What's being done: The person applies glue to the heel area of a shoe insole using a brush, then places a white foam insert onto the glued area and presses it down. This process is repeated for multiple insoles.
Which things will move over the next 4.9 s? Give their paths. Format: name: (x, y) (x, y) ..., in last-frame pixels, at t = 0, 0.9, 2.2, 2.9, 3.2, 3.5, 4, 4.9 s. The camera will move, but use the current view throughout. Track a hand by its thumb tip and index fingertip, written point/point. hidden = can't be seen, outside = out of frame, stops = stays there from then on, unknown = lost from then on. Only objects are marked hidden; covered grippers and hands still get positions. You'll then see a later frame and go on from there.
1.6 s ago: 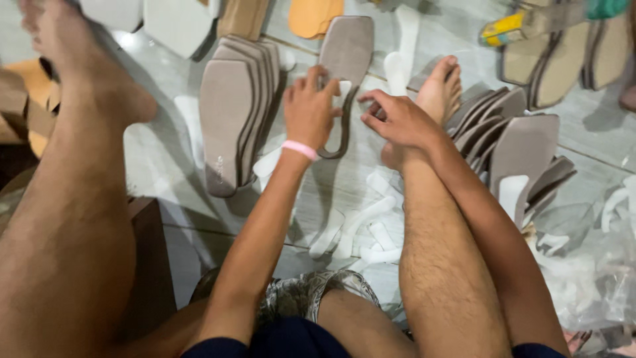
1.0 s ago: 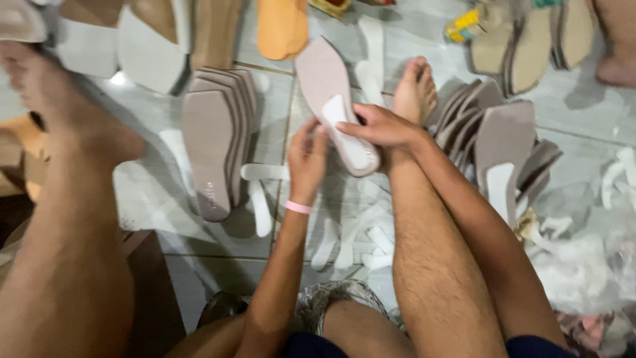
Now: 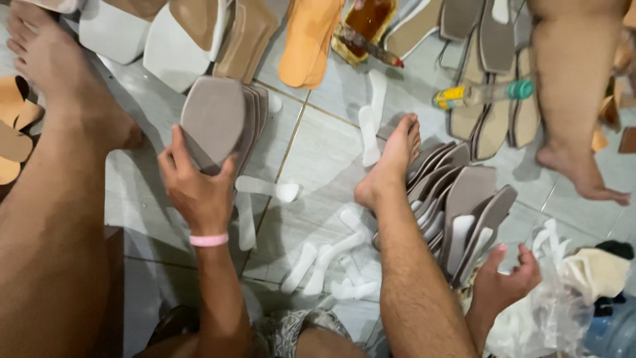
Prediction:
taupe insole: (213, 129) (320, 144) (329, 141) stops
red-tipped glue brush: (370, 47) (367, 39) (378, 54) (380, 63) (378, 67) (378, 71) (386, 83) (384, 40)
left hand: (238, 160)/(181, 130) (326, 173)/(319, 149) (325, 148)/(308, 131) (364, 79)/(331, 48) (365, 82)/(332, 48) (366, 80)/(335, 52) (368, 84)/(337, 57) (318, 188)/(299, 166)
right hand: (498, 246)/(518, 246) (388, 42)/(381, 59) (395, 55)/(382, 47) (399, 63)/(385, 56) (398, 69)/(384, 60) (400, 77)/(386, 66) (416, 96)/(405, 84) (392, 40)/(390, 34)

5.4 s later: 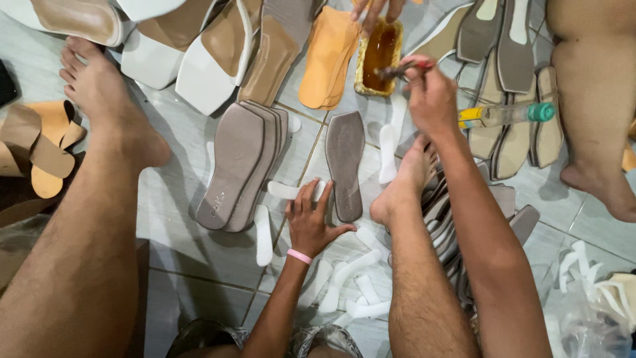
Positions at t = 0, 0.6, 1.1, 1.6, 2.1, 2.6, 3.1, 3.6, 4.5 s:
red-tipped glue brush: (404, 69) (434, 73) (526, 40) (447, 101) (364, 164) (363, 198) (362, 180) (358, 183) (363, 152)
left hand: (357, 231)/(329, 184) (348, 223)/(330, 185) (348, 221)/(327, 184) stops
right hand: (409, 68)/(406, 60) (442, 68)/(438, 62) (556, 58)/(543, 38) (469, 106)/(455, 95) (370, 172)/(364, 158) (375, 208)/(358, 194) (366, 190)/(358, 179) (363, 189)/(356, 180) (367, 152)/(363, 145)

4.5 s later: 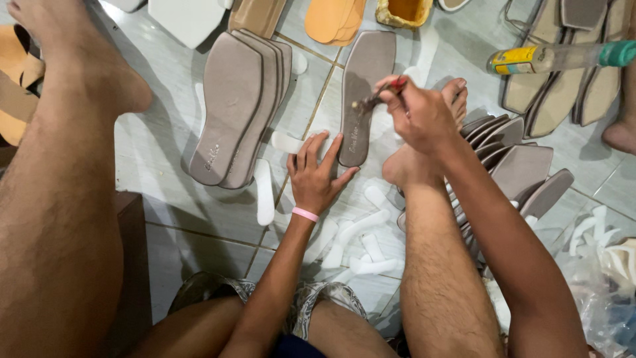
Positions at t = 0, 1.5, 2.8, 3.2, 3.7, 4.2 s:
red-tipped glue brush: (380, 94) (364, 160) (363, 141) (364, 154) (372, 121) (366, 155)
right hand: (384, 95)/(381, 85) (381, 168)/(363, 158) (384, 151)/(361, 140) (368, 163)/(359, 147) (381, 129)/(370, 116) (373, 166)/(360, 148)

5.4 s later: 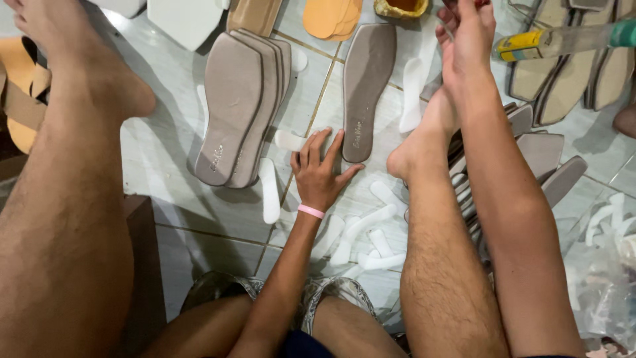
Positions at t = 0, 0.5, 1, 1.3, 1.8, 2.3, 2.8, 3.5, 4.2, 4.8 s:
red-tipped glue brush: (467, 3) hidden hidden hidden (464, 16) (445, 15) (445, 13) (442, 13) hidden hidden
left hand: (362, 166)/(340, 131) (366, 171)/(337, 135) (364, 170)/(338, 137) (364, 169)/(339, 137) (364, 168)/(339, 138) (363, 168)/(339, 138) (363, 167)/(339, 138) (363, 167)/(339, 138) (348, 160)/(333, 140) (329, 154)/(326, 144)
right hand: outside (490, 7)/outside outside outside (504, 6)/(489, 3) (484, 7)/(469, 3) (481, 4)/(466, 1) (478, 5)/(461, 1) (523, 73)/(519, 52) (474, 79)/(472, 81)

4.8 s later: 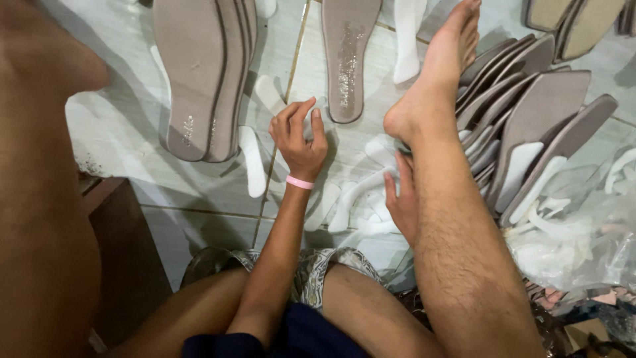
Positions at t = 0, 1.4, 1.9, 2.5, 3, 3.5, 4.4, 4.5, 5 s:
white foam insert: hidden hidden hidden hidden hidden (392, 209) (351, 135) (350, 123) (397, 102)
white foam insert: (356, 196) (356, 196) (356, 196) (343, 186) (281, 95) (284, 82) stops
white foam insert: (322, 206) (308, 173) (286, 177) stops
left hand: (316, 112)/(312, 101) (300, 156)/(295, 128) (315, 134)/(299, 100) (337, 167)/(339, 153) (248, 96)/(227, 78) (279, 97)/(270, 82) (320, 132)/(317, 118) (318, 128)/(314, 114) (362, 133)/(352, 146)
right hand: outside/(480, 6) (407, 100)/(404, 94) (408, 67)/(403, 67) (358, 202)/(351, 197) (377, 200)/(402, 169) (429, 55)/(437, 43) (470, 22)/(465, 17) (471, 14)/(465, 9) (441, 72)/(430, 61)

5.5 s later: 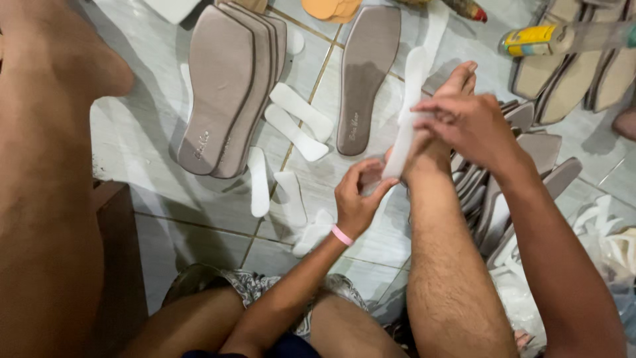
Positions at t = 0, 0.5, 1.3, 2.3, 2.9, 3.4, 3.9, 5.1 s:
white foam insert: (401, 145) (362, 114) (361, 113) (359, 111) (357, 110) (356, 110) (356, 110) (354, 105)
left hand: (395, 181)/(377, 162) (345, 166)/(343, 154) (345, 172)/(346, 165) (343, 169)/(351, 146) (343, 170)/(350, 147) (345, 168)/(344, 146) (358, 163)/(353, 132) (342, 156)/(348, 132)
right hand: (423, 126)/(422, 107) (375, 92)/(371, 78) (365, 89)/(364, 72) (383, 71)/(379, 53) (374, 89)/(374, 72) (373, 87)/(372, 70) (371, 89)/(370, 68) (378, 80)/(376, 64)

